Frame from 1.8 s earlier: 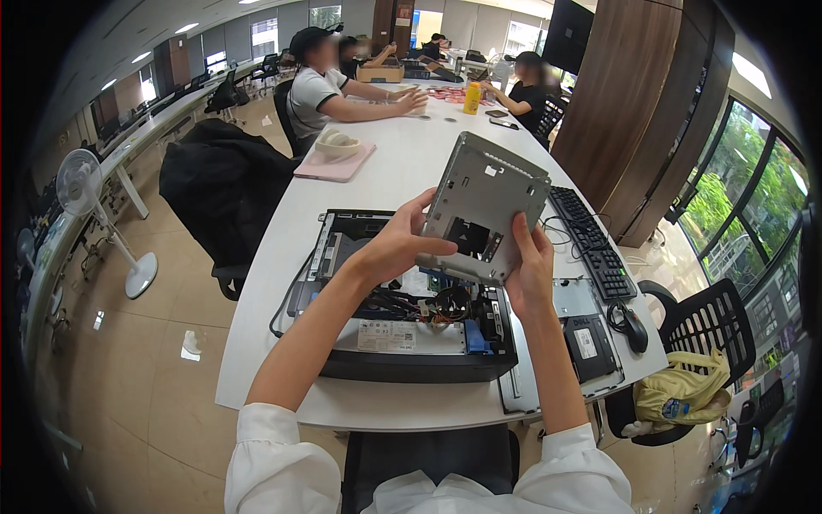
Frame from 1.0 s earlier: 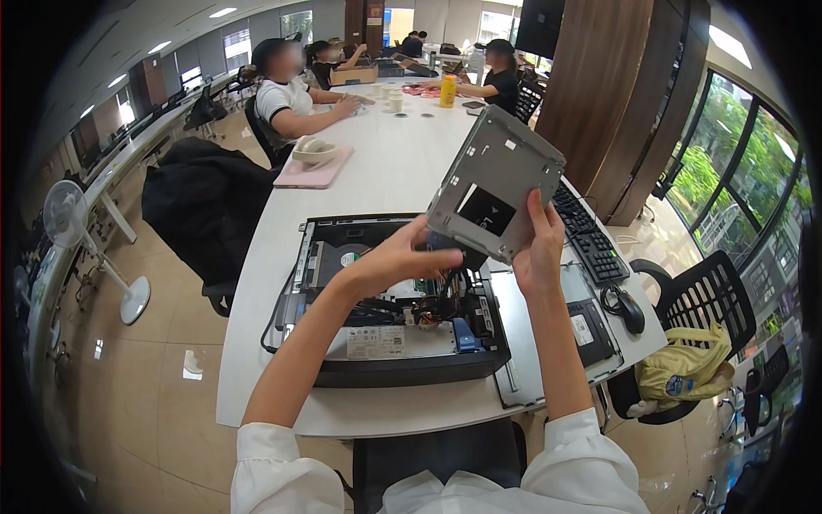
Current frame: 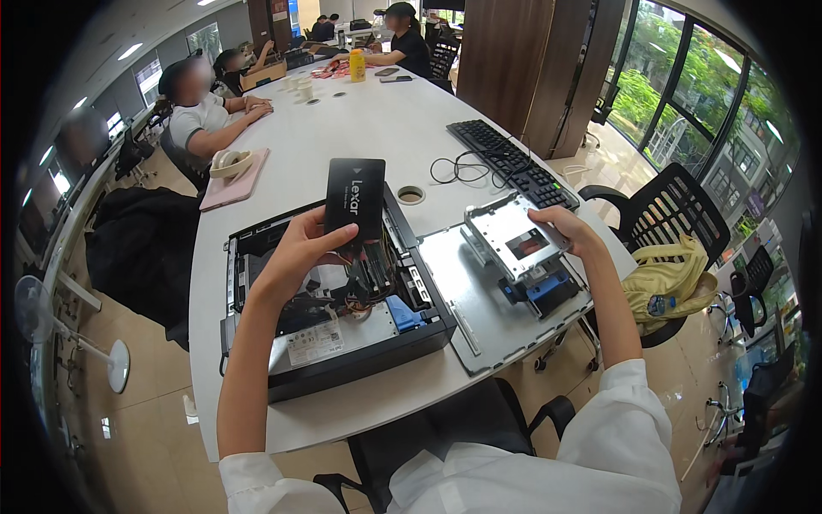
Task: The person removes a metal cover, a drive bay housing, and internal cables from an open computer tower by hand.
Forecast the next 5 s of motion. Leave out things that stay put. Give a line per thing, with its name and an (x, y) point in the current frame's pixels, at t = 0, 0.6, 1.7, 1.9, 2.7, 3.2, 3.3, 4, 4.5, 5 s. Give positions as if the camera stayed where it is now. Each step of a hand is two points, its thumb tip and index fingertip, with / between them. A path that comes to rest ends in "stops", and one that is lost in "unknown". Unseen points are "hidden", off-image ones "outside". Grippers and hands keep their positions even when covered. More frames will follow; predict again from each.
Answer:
black Lexar SSD: (355, 199) (354, 199) (402, 200) (399, 206) (409, 206) (414, 207) (413, 210) (476, 257) (465, 264) hidden
yellow and black power cable bundle: (370, 270) (365, 269) (364, 285) (360, 286) (371, 284) (373, 281) (373, 282) (367, 284) (365, 287) (365, 293)
left hand: (359, 227)/(362, 219) (355, 230)/(358, 220) (385, 255)/(381, 256) (383, 254)/(380, 258) (381, 256)/(383, 261) (375, 238)/(382, 254) (378, 241)/(384, 257) (371, 242)/(371, 248) (368, 240)/(364, 244) (370, 243)/(381, 221)
right hand: (530, 213)/(525, 223) (534, 218)/(534, 224) (391, 200)/(391, 205) (393, 202)/(392, 207) (398, 206)/(398, 213) (407, 203)/(403, 207) (405, 205)/(403, 206) (468, 265)/(471, 218) (472, 263)/(465, 234) (375, 262)/(373, 252)

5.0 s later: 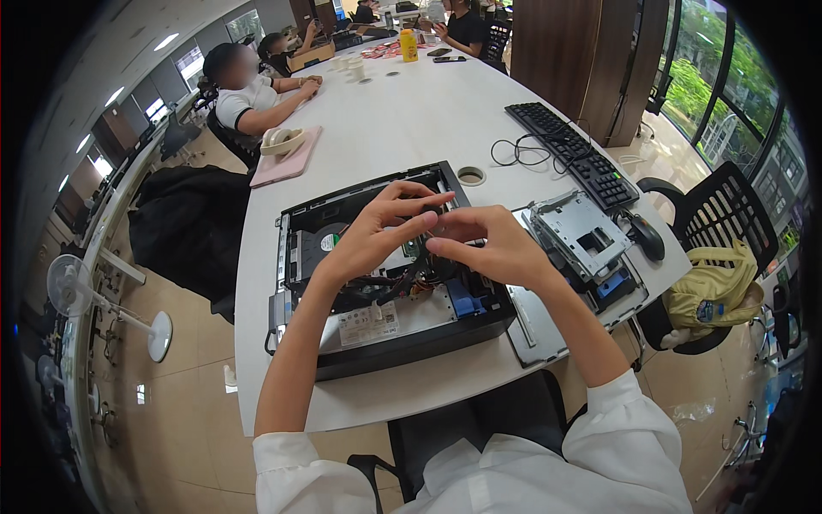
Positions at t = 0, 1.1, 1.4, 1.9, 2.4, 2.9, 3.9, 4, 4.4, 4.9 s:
black SATA cables: (383, 283) (273, 273) (273, 274) (355, 292) (353, 292) (351, 292) hidden hidden hidden hidden
left hand: (436, 221)/(446, 200) (219, 242)/(214, 237) (230, 234)/(230, 227) (360, 261)/(367, 262) (418, 279)/(410, 282) (417, 267)/(408, 278) (425, 270)/(414, 270) (425, 270)/(414, 271) (435, 237)/(431, 228) (439, 254)/(433, 241)
right hand: (439, 241)/(437, 231) (438, 239)/(424, 204) (448, 247)/(425, 225) (441, 267)/(436, 265) (440, 269)/(444, 274) (406, 284)/(445, 288) (419, 299)/(436, 287) (418, 298)/(435, 288) (427, 278)/(441, 275) (404, 204)/(411, 201)

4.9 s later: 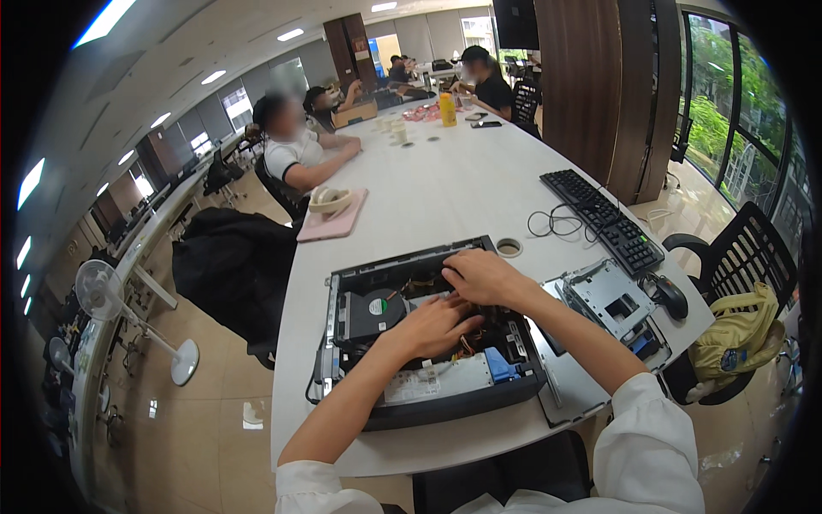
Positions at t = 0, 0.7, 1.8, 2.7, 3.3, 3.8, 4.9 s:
left hand: (477, 322)/(472, 309) (478, 323)/(463, 321) (477, 323)/(457, 327) (464, 306)/(449, 306) (460, 309)/(451, 312) (460, 313)/(453, 308) (463, 300)/(458, 282)
right hand: (447, 275)/(453, 271) (439, 282)/(453, 283) (435, 281)/(450, 280) (444, 266)/(448, 267) (456, 288)/(457, 282) (453, 285)/(458, 277) (563, 275)/(558, 267)

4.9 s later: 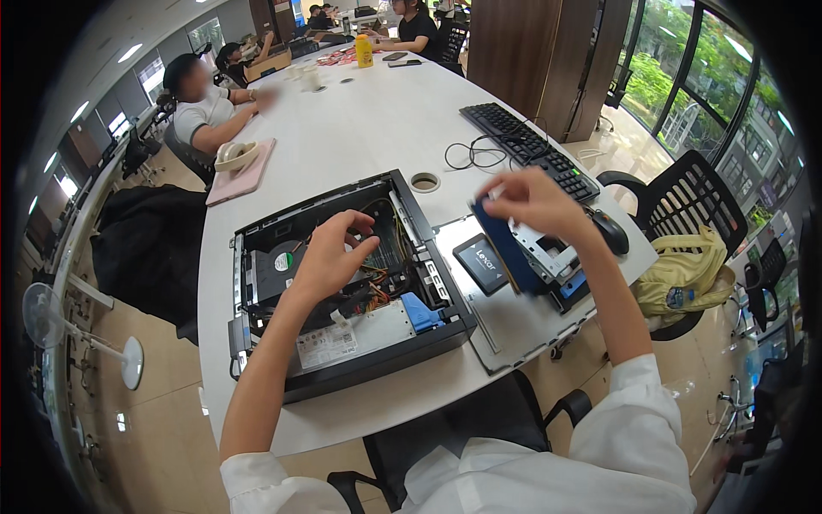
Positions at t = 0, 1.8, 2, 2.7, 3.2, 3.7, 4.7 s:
blue RAM sticks: (506, 247) (494, 291) (496, 292) (494, 287) (496, 283) (502, 290) (502, 290)
left hand: (376, 242)/(369, 223) (373, 251)/(370, 230) (373, 252)/(370, 231) (372, 252)/(368, 232) (374, 253)/(371, 235) (298, 207)/(291, 197) (293, 212)/(288, 204)
right hand: (488, 206)/(481, 197) (499, 260)/(495, 253) (502, 260)/(497, 251) (478, 282)/(484, 250) (484, 277)/(492, 258) (482, 251)/(485, 233) (384, 294)/(369, 286)

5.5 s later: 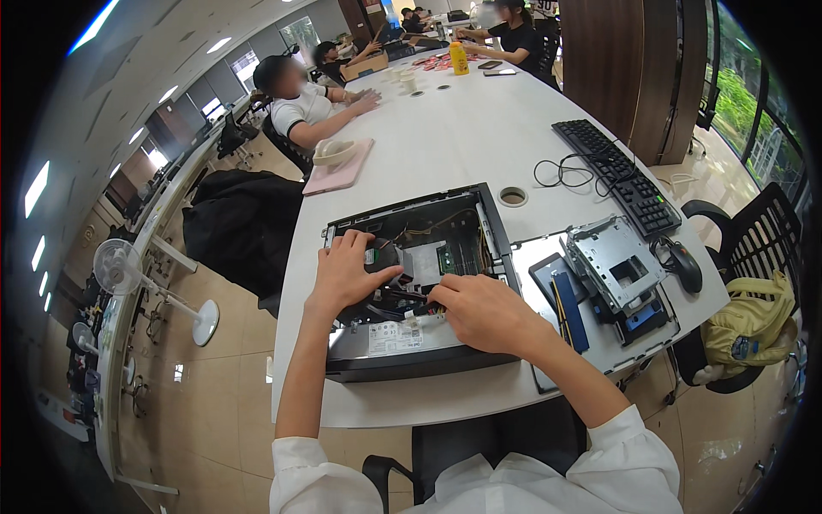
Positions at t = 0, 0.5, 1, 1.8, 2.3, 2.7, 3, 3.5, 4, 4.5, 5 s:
yellow and black power cable bundle: (437, 306) (436, 306) (435, 304) (437, 302) (433, 293) (439, 301) (435, 301) (451, 290) stops
left hand: (398, 271)/(369, 241) (395, 283)/(373, 240) (396, 280)/(370, 242) (363, 244)/(359, 239) (378, 293)/(384, 280) (385, 309)/(379, 309) (388, 308)/(380, 303) (337, 279)/(303, 261) (339, 282)/(329, 257) (342, 297)/(342, 272) (334, 295)/(337, 274)
right hand: (454, 311)/(445, 304) (455, 314)/(444, 304) (457, 312)/(441, 305) (456, 314)/(447, 307) (455, 317)/(437, 312) (460, 306)/(448, 296) (457, 311)/(445, 308) (469, 284)/(445, 265) (512, 286)/(498, 277) (530, 317)/(514, 318) (524, 311)/(506, 309)

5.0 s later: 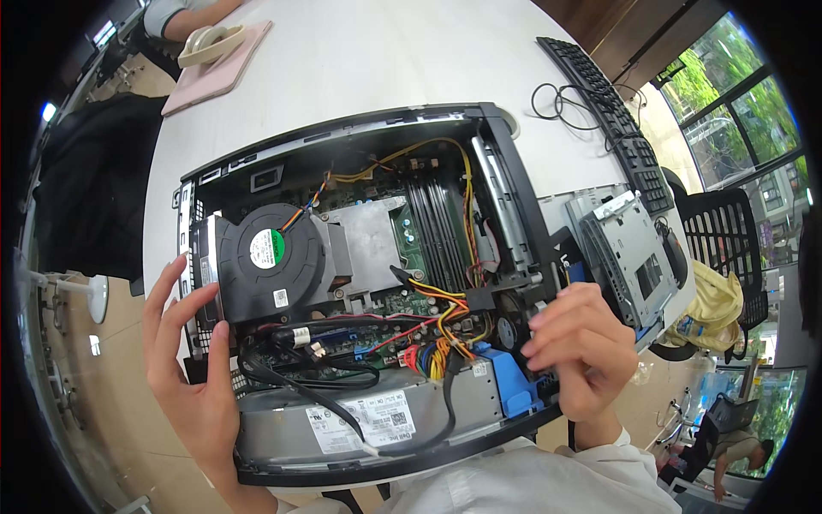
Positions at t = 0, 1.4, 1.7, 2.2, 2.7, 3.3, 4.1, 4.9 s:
black SATA cables: (308, 392) (308, 392) (308, 392) (308, 392) (205, 331) (173, 333) (172, 327) (232, 351)
yellow and black power cable bundle: (444, 328) (460, 335) (469, 314) (454, 308) (451, 323) (456, 337) (471, 360) (445, 325)
left hand: (217, 333)/(210, 293) (202, 349)/(214, 288) (200, 353)/(211, 288) (278, 395)/(290, 363) (232, 327)/(215, 326) (165, 327)/(179, 326) (166, 321)/(179, 323) (250, 340)/(240, 335)
right hand: (554, 349)/(539, 357) (510, 333)/(462, 300) (497, 370)/(450, 355) (455, 360)/(448, 313) (466, 314)/(456, 294) (489, 361)/(446, 351) (520, 375)/(487, 351) (481, 329)/(444, 317)

